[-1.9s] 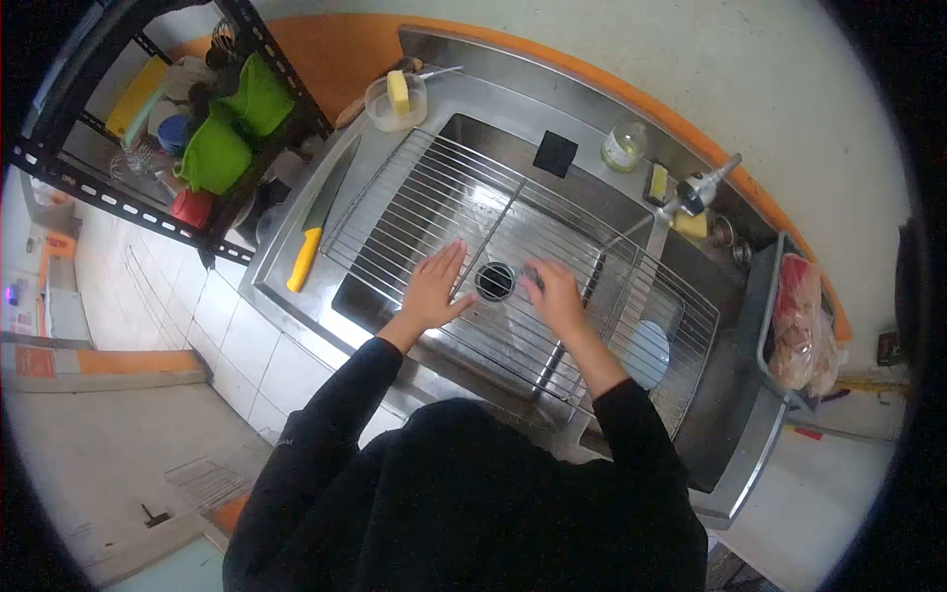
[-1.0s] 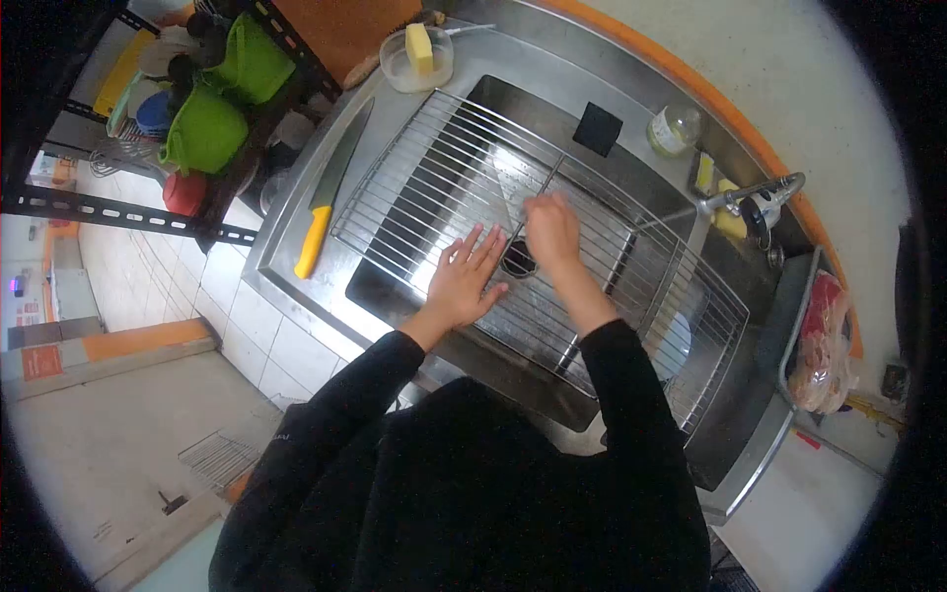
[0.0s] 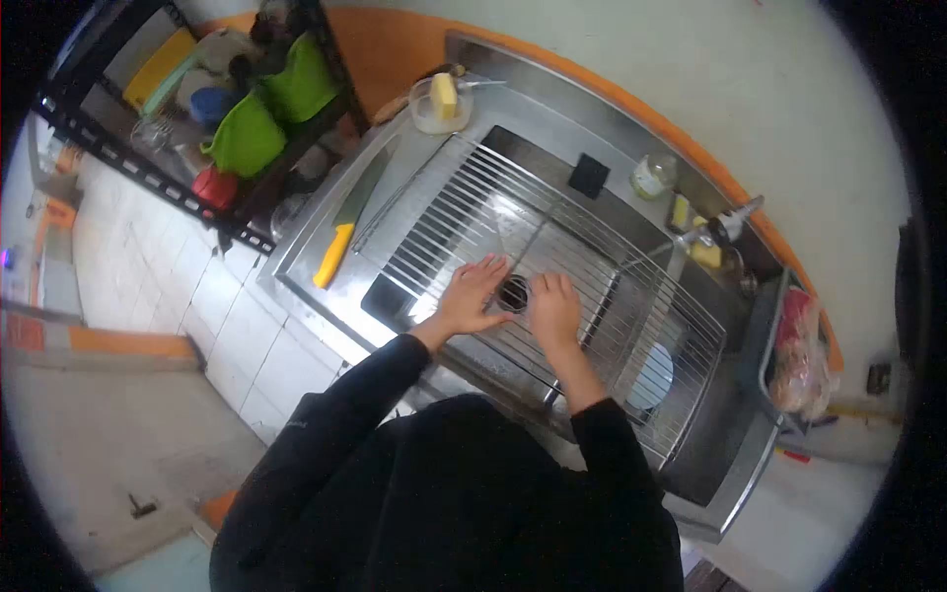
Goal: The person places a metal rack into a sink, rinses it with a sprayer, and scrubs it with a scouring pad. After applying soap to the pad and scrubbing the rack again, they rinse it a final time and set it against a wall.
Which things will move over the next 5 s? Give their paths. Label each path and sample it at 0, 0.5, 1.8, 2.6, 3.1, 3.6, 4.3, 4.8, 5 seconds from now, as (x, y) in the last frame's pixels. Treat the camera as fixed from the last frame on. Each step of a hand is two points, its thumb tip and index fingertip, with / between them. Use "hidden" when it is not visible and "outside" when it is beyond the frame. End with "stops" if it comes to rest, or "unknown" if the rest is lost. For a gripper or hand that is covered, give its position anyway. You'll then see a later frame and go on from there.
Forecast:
steel wool scouring pad: (534, 286) (565, 368) (645, 233) hidden hidden hidden (693, 122) (708, 121) hidden
clear plastic tub with yellow sponge: (441, 104) (441, 104) (441, 104) (441, 104) (442, 108) (549, 135) (581, 164) (573, 166) (566, 165)
clear dish soap bottle: (653, 176) (653, 176) (653, 176) (653, 176) (654, 171) (649, 153) (635, 93) (650, 80) (642, 144)
left hand: (496, 318)/(496, 267) (449, 314)/(481, 294) (515, 163)/(522, 152) (485, 172)/(479, 147) (417, 112)/(407, 117) (524, 120)/(516, 118) (553, 152)/(551, 145) (545, 159)/(543, 148) (539, 164)/(536, 147)
right hand: (538, 299)/(538, 289) (558, 385)/(562, 367) (647, 246)/(644, 238) (632, 223)/(645, 217) (636, 170)/(675, 179) (632, 160)/(669, 144) (649, 108)/(627, 86) (663, 99)/(641, 63) (630, 159)/(664, 134)

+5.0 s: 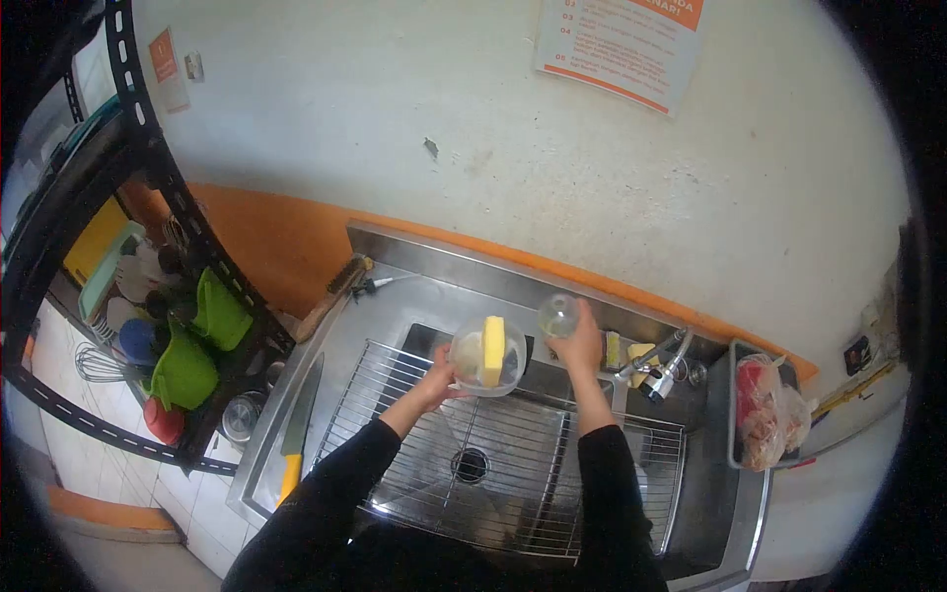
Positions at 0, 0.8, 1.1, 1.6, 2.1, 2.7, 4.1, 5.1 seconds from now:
steel wool scouring pad: hidden hidden hidden (642, 401) (668, 356) (535, 410) (376, 288) (448, 472)
clear plastic tub with yellow sponge: (488, 357) (591, 426) (603, 430) (595, 437) (589, 446) (426, 351) (380, 307) (380, 307)
left hand: (461, 369)/(455, 346) (561, 436)/(565, 402) (576, 444)/(580, 412) (566, 455)/(568, 416) (561, 460)/(564, 419) (405, 374)/(396, 343) (326, 395)/(309, 363) (333, 474)/(317, 444)
right hand: (549, 338)/(580, 299) (649, 378)/(663, 362) (640, 403)/(651, 390) (656, 381)/(647, 375) (671, 348)/(661, 340) (533, 399)/(545, 377) (375, 301)/(379, 281) (449, 480)/(449, 467)

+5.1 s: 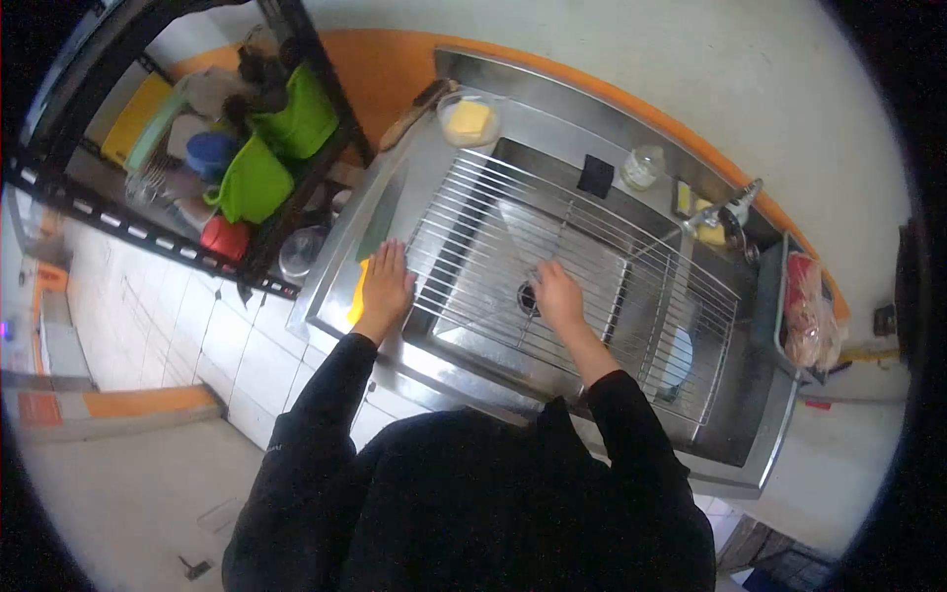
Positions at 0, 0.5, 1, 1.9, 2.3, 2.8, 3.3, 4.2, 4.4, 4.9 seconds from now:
metal wire rack: (574, 281) (576, 276) (585, 291) (580, 291) (572, 283) (578, 291) (592, 317) (596, 298) (596, 290) (596, 284)
steel wool scouring pad: (536, 275) (509, 301) (645, 358) (533, 285) (532, 281) (548, 306) (641, 432) (641, 305) (667, 313) (704, 328)
left hand: (413, 276)/(400, 243) (426, 295)/(406, 260) (525, 300)/(531, 263) (478, 303)/(448, 247) (488, 303)/(451, 245) (475, 287)/(468, 251) (480, 319)/(469, 280) (549, 282)/(552, 245) (542, 273)/(540, 230) (538, 273)/(539, 225)
right hand: (535, 284)/(536, 270) (512, 313)/(510, 303) (640, 361)/(643, 352) (533, 296)/(533, 285) (529, 292)/(528, 288) (547, 315)/(551, 301) (634, 434)/(644, 419) (638, 310)/(645, 306) (665, 314)/(674, 309) (695, 325)/(702, 322)

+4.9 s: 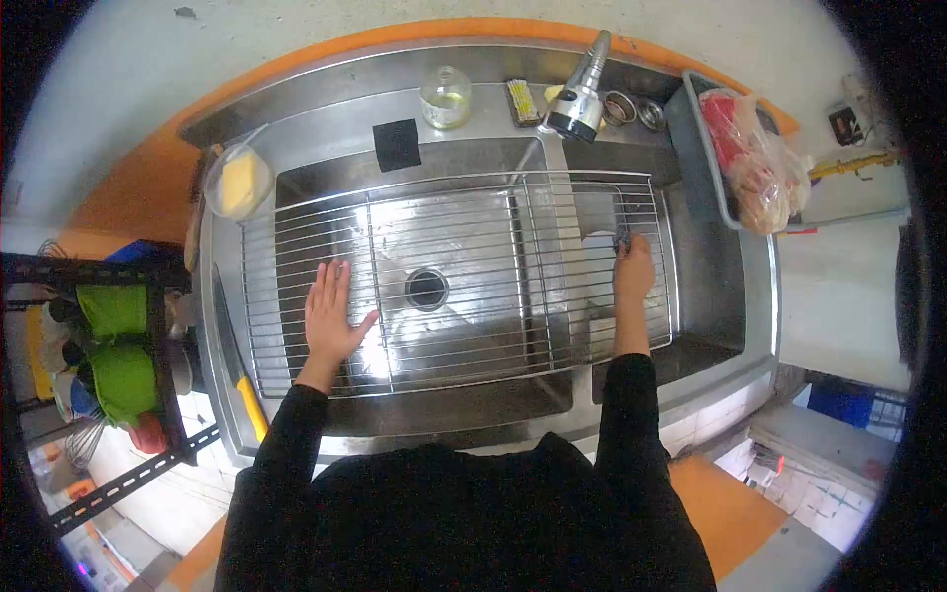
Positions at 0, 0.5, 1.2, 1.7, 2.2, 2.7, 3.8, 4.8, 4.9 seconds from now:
metal wire rack: (451, 278) (456, 280) (480, 261) (480, 258) (489, 259) (492, 261) (488, 266) (474, 294) (463, 302)
steel wool scouring pad: (623, 243) (576, 253) (533, 231) (631, 209) (572, 206) (649, 242) (657, 269) (612, 290) (645, 282)
left hand: (375, 312)/(344, 263) (379, 311)/(345, 262) (510, 289)/(502, 237) (518, 293)/(516, 239) (527, 287)/(513, 227) (525, 278)/(495, 228) (527, 279)/(484, 235) (468, 366)/(460, 325) (419, 364)/(388, 326)
right hand: (609, 245)/(618, 236) (577, 257)/(584, 244) (533, 243)/(537, 224) (622, 211)/(639, 204) (581, 213)/(589, 200) (629, 246)/(646, 227) (652, 275)/(655, 267) (612, 297)/(616, 275) (645, 290)/(648, 273)

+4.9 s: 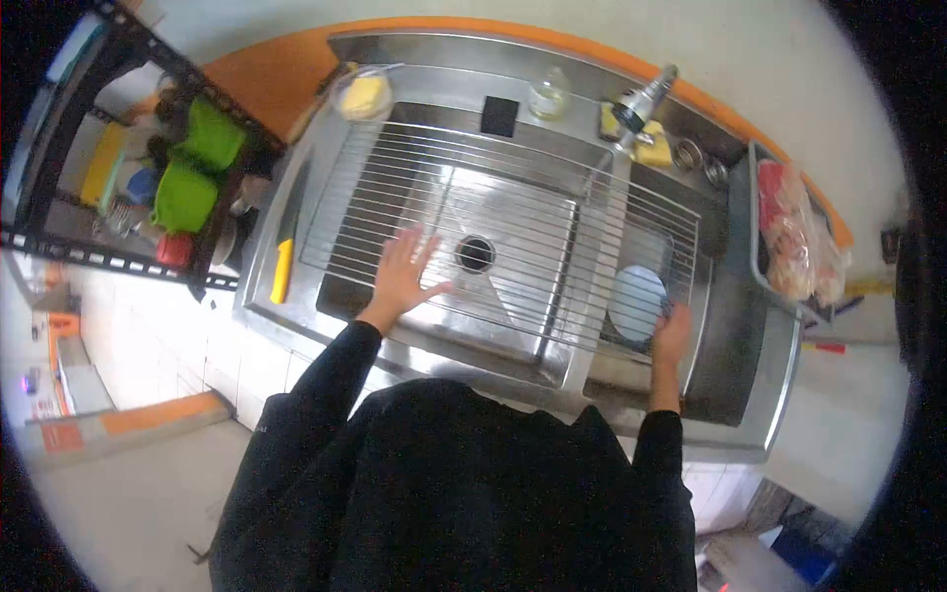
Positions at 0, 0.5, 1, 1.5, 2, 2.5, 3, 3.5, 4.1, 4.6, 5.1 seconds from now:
metal wire rack: (506, 244) (497, 238) (520, 239) (510, 243) (507, 236) (508, 237) (502, 233) (502, 232) (501, 229) stops
steel wool scouring pad: (667, 309) (664, 251) (692, 270) (720, 180) (711, 172) stops
chrome flexible faucet sprayer: (636, 108) (636, 108) (636, 108) (636, 108) (636, 108) (636, 108) (628, 108) (609, 97) (608, 96) (625, 113) (597, 77)
left hand: (447, 280)/(438, 236) (390, 226)/(366, 195) (414, 216)/(393, 203) (372, 207)/(371, 203) (388, 216)/(391, 208) (369, 210)/(365, 202) (382, 210)/(373, 202) (386, 213)/(374, 201) (399, 214)/(376, 189) (479, 221)/(467, 182) (437, 223)/(418, 186)
right hand: (665, 318)/(672, 302) (659, 253)/(671, 243) (689, 272)/(698, 267) (707, 177)/(726, 180) (677, 146)/(678, 123) (648, 173)/(654, 157) (619, 88)/(621, 89) (602, 79)/(603, 79) (599, 82)/(608, 78) (608, 109)/(623, 103) (587, 59)/(602, 68)

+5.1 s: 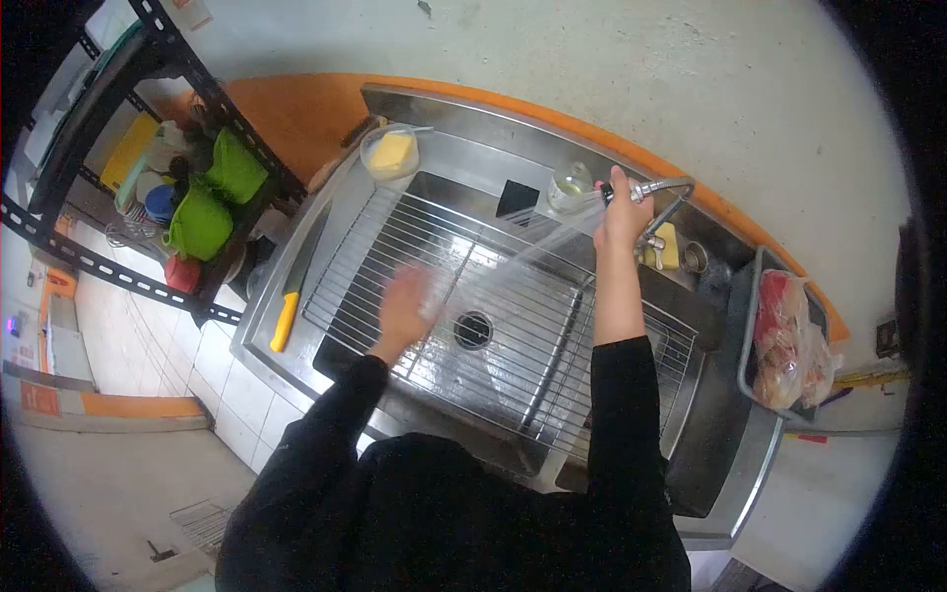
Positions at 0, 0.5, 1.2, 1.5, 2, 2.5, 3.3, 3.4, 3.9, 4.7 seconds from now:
metal wire rack: (500, 318) (499, 318) (502, 316) (513, 329) (520, 338) (523, 341) (542, 421) (548, 404) (565, 319) (538, 339)
chrome flexible faucet sprayer: (618, 194) (620, 204) (637, 218) (694, 263) (675, 264) stops
left hand: (440, 308)/(427, 269) (411, 292)/(390, 256) (401, 267)/(382, 252) (420, 280)/(408, 250) (525, 398)/(540, 354) (464, 399)/(506, 387) (444, 369)/(484, 359) (460, 323)/(496, 311) (553, 266)/(557, 196) (555, 362)/(567, 320)
right hand: (613, 169)/(626, 178) (609, 181)/(630, 189) (617, 212)/(637, 207) (676, 278)/(688, 254) (645, 277)/(668, 261) (579, 441)/(603, 410) (687, 476)/(703, 477) (702, 453)/(725, 454) (728, 323)/(749, 331) (657, 312)/(672, 321)

